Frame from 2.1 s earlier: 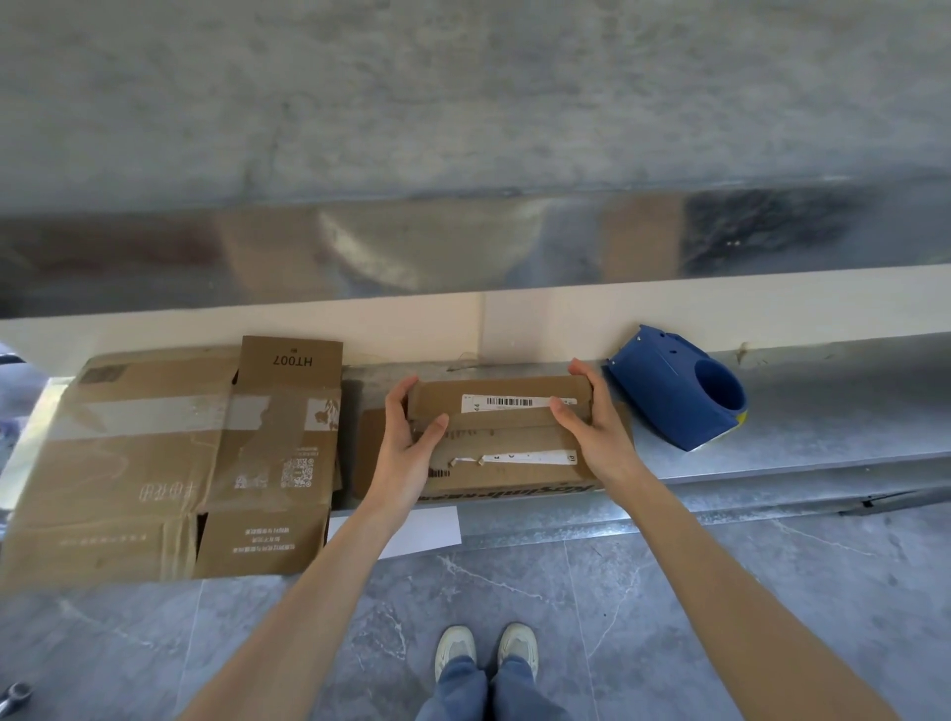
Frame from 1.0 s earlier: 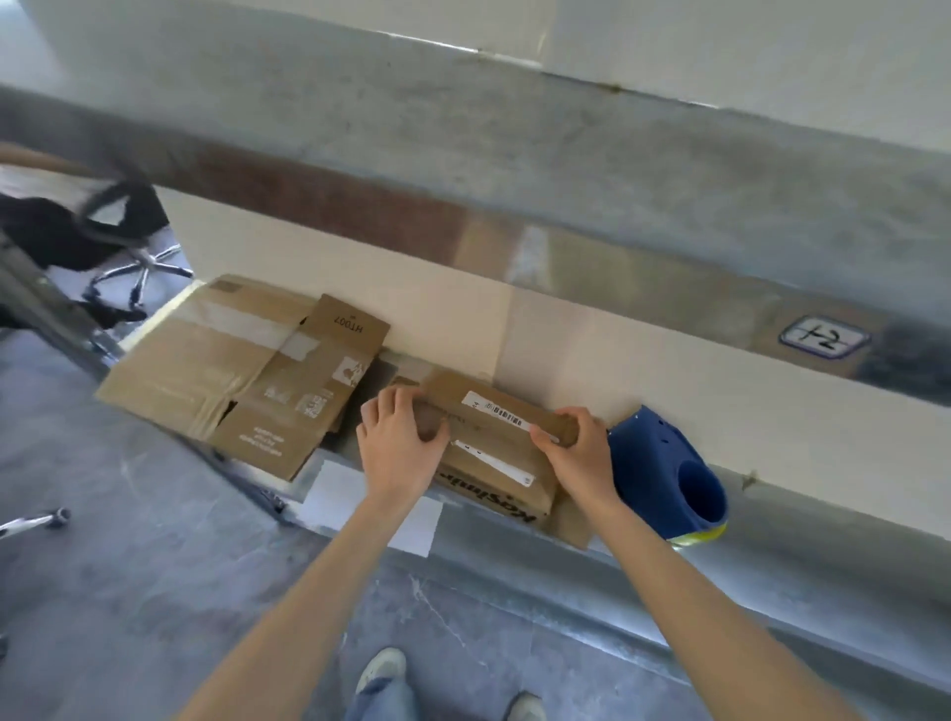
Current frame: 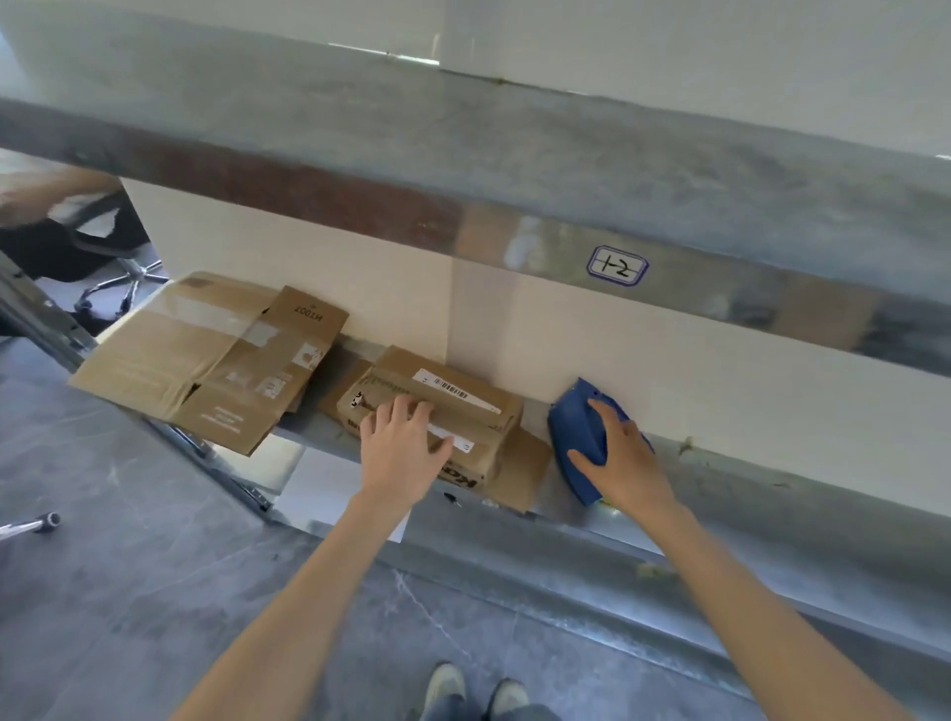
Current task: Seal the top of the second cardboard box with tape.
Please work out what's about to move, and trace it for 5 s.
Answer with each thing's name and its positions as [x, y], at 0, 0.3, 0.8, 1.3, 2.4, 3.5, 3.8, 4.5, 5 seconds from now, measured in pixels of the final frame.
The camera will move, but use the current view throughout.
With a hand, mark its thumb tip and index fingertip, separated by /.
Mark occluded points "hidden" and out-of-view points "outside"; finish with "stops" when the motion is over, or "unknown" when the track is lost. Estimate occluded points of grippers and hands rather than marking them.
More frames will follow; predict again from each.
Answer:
blue tape dispenser: [591, 440] [596, 440] [600, 436] [605, 412] [597, 456] [594, 445] [587, 445] [578, 434] [579, 437]
left hand: [447, 436]/[426, 412] [449, 430]/[430, 401] [458, 434]/[430, 403] [458, 428]/[447, 396] [489, 457]/[515, 442] [477, 473]/[475, 445] [477, 475]/[471, 447] [471, 463]/[463, 455] [461, 457]/[465, 444]
right hand: [572, 450]/[591, 400] [578, 462]/[592, 393] [595, 447]/[592, 382] [590, 416]/[585, 365] [600, 479]/[565, 435] [590, 457]/[547, 418] [584, 455]/[542, 416] stops

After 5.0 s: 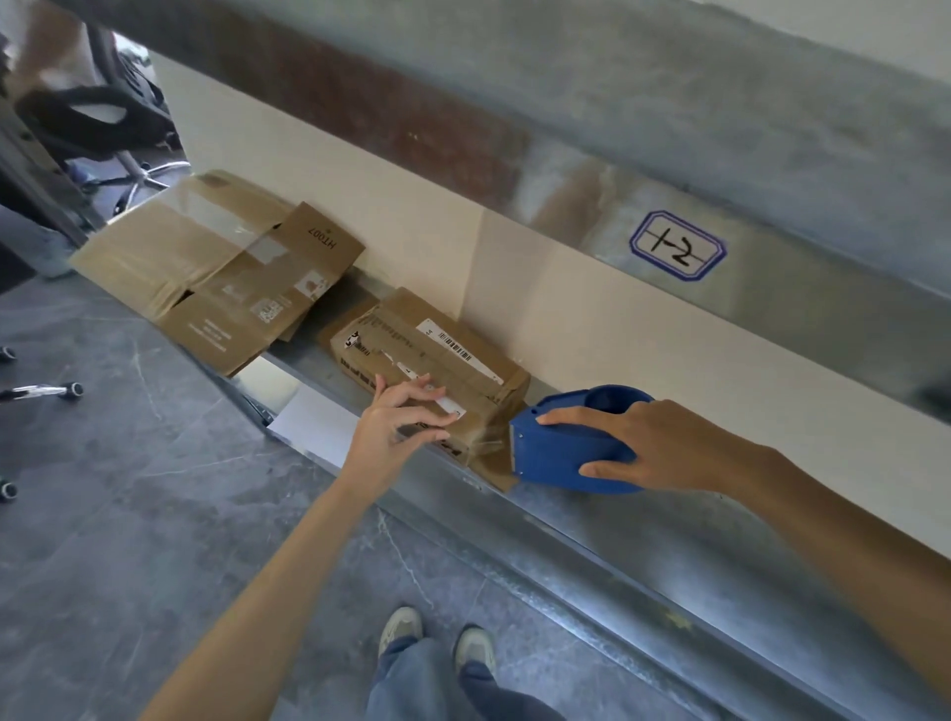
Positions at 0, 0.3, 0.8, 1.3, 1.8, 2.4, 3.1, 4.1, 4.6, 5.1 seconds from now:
small brown cardboard box with barcode label: [428, 369] [428, 369] [428, 369] [428, 369] [434, 367] [410, 389] stops
blue tape dispenser: [581, 440] [577, 439] [578, 438] [581, 443] [586, 437] [515, 477] [612, 438] [558, 432] [547, 417] [575, 428]
left hand: [447, 429]/[454, 417] [467, 451]/[455, 421] [450, 444]/[453, 418] [457, 441]/[452, 420] [501, 458]/[469, 407] [422, 473]/[425, 425] stops
right hand: [577, 458]/[546, 402] [574, 457]/[543, 401] [577, 455]/[542, 399] [575, 455]/[540, 401] [576, 445]/[536, 394] [504, 476]/[456, 430] [599, 439]/[558, 388] [523, 429]/[502, 375] [514, 407]/[513, 353] [552, 426]/[563, 370]

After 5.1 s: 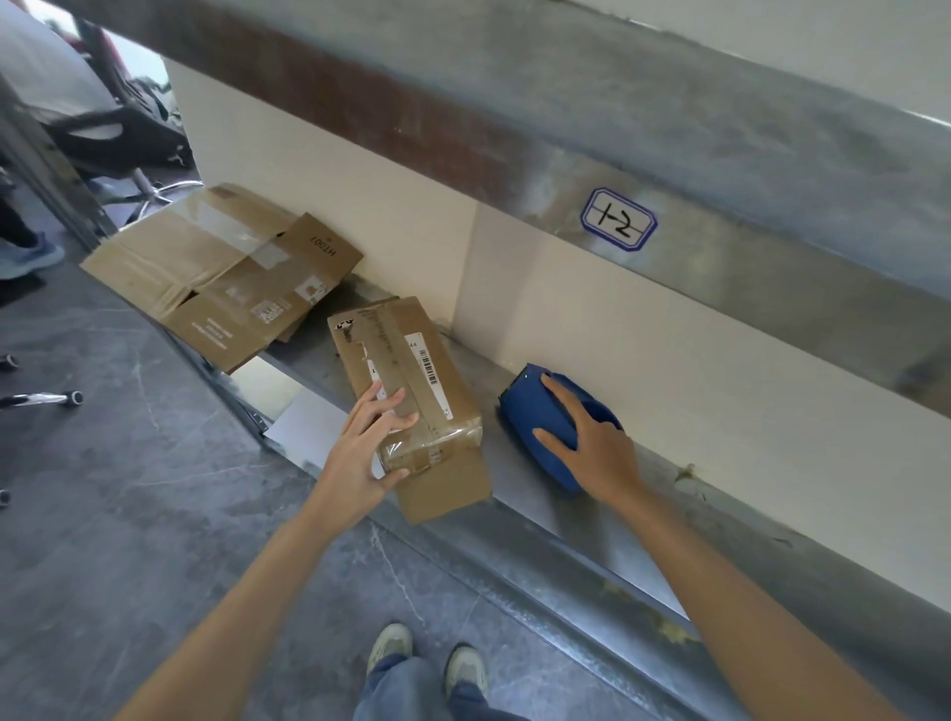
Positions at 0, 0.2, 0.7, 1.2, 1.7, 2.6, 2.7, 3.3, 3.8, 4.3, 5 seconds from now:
left hand: [413, 471]/[413, 417] [412, 468]/[413, 417] [417, 466]/[414, 419] [427, 451]/[415, 419] [422, 438]/[414, 421] [390, 430]/[413, 413] [376, 442]/[412, 413] [388, 443]/[413, 413] [419, 452]/[414, 409] [415, 464]/[414, 409] [436, 446]/[417, 418]
right hand: [538, 424]/[549, 371] [546, 420]/[547, 373] [547, 433]/[553, 392] [456, 443]/[444, 391] [440, 430]/[444, 402] [454, 415]/[444, 396] [465, 423]/[444, 396] [476, 407]/[451, 389] [453, 441]/[443, 393] [472, 441]/[448, 399] [437, 440]/[444, 402]

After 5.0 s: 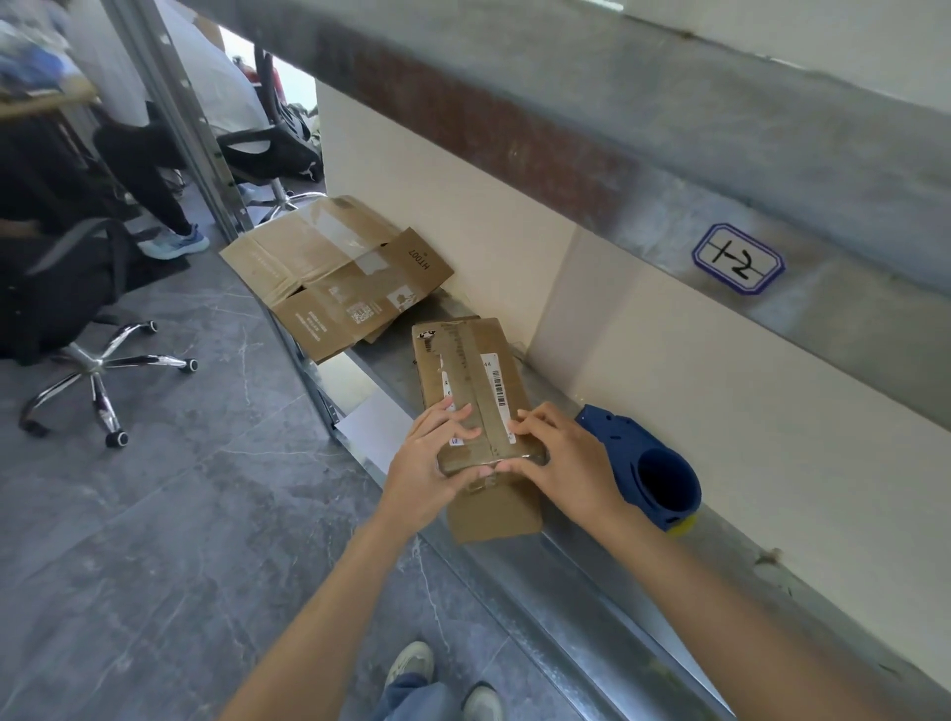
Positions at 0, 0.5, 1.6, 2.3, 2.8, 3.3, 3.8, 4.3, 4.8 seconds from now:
small brown cardboard box with barcode label: [474, 401] [477, 402] [452, 387] [429, 390] [423, 384] [405, 398] [372, 384] [377, 385] [359, 387]
left hand: [494, 468]/[479, 436] [475, 451]/[478, 437] [423, 383]/[446, 310] [414, 399]/[431, 329] [409, 400]/[415, 336] [349, 425]/[388, 339] [322, 428]/[379, 350] [348, 446]/[380, 366] [356, 457]/[372, 381]
right hand: [496, 463]/[509, 425] [512, 443]/[512, 426] [538, 447]/[522, 415] [514, 441]/[532, 417] [460, 455]/[531, 429] [481, 480]/[521, 415] [465, 448]/[500, 380] [444, 438]/[508, 380] [376, 485]/[443, 377]

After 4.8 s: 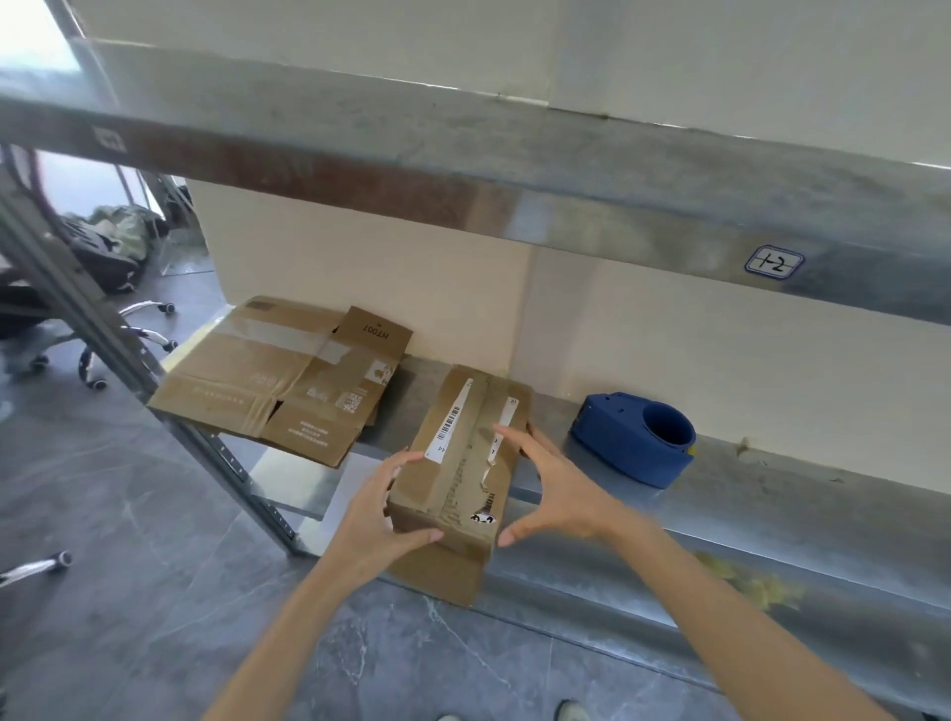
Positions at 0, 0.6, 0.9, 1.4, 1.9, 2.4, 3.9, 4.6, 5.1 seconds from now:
small brown cardboard box with barcode label: [464, 458] [478, 446] [489, 427] [501, 423] stops
blue tape dispenser: [633, 439] [633, 439] [633, 439] [633, 439] [616, 438] [617, 428] [638, 441] [637, 468] [655, 452]
left hand: [443, 529]/[426, 455] [507, 509]/[454, 452] [528, 488]/[482, 446] [540, 485]/[512, 445] [546, 484]/[505, 441] [546, 505]/[510, 462] [581, 461]/[607, 427] [551, 475]/[568, 449] [502, 503]/[516, 478]
right hand: [489, 539]/[489, 422] [553, 505]/[498, 411] [570, 444]/[538, 405] [572, 438]/[548, 414] [633, 441]/[619, 392] [633, 450]/[609, 387] [678, 472]/[647, 420] [670, 485]/[635, 428] [673, 467]/[638, 423]

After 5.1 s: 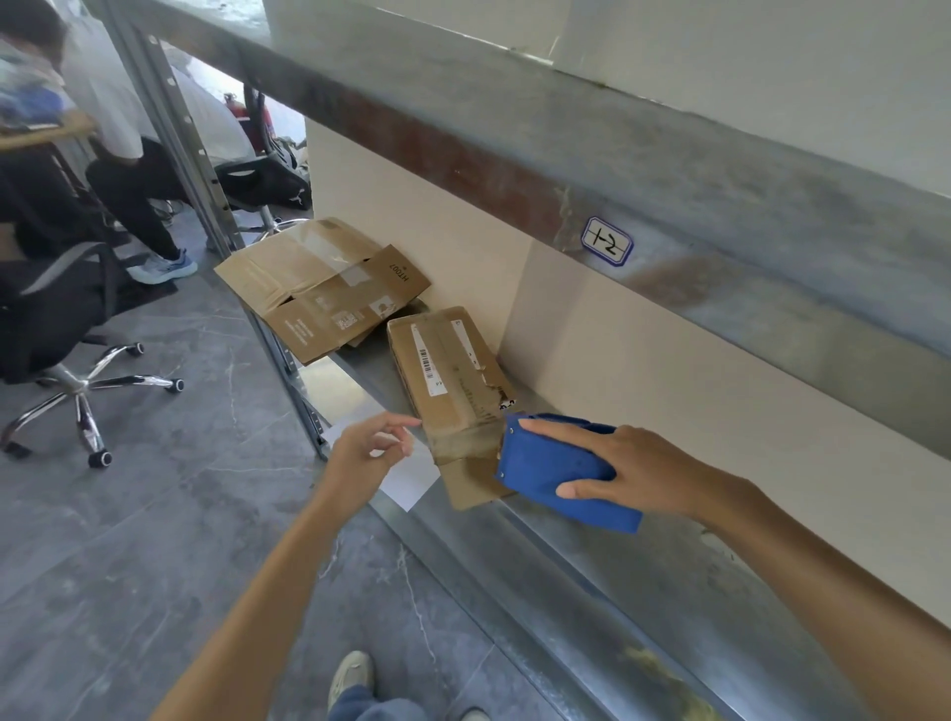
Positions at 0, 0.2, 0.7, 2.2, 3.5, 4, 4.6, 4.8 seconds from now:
blue tape dispenser: [569, 470] [568, 471] [564, 470] [567, 457] [565, 464] [569, 444] [539, 462] [536, 455]
left hand: [401, 447]/[420, 430] [420, 442]/[428, 421] [424, 445]/[437, 424] [443, 433]/[443, 409] [442, 426]/[445, 413] [470, 444]/[462, 398] [436, 471]/[448, 431] [431, 469]/[444, 431]
right hand: [555, 480]/[527, 415] [558, 477]/[526, 434] [553, 475]/[523, 432] [555, 459]/[535, 412] [550, 461]/[530, 414] [555, 446]/[535, 396] [531, 469]/[492, 428] [529, 462]/[489, 423]

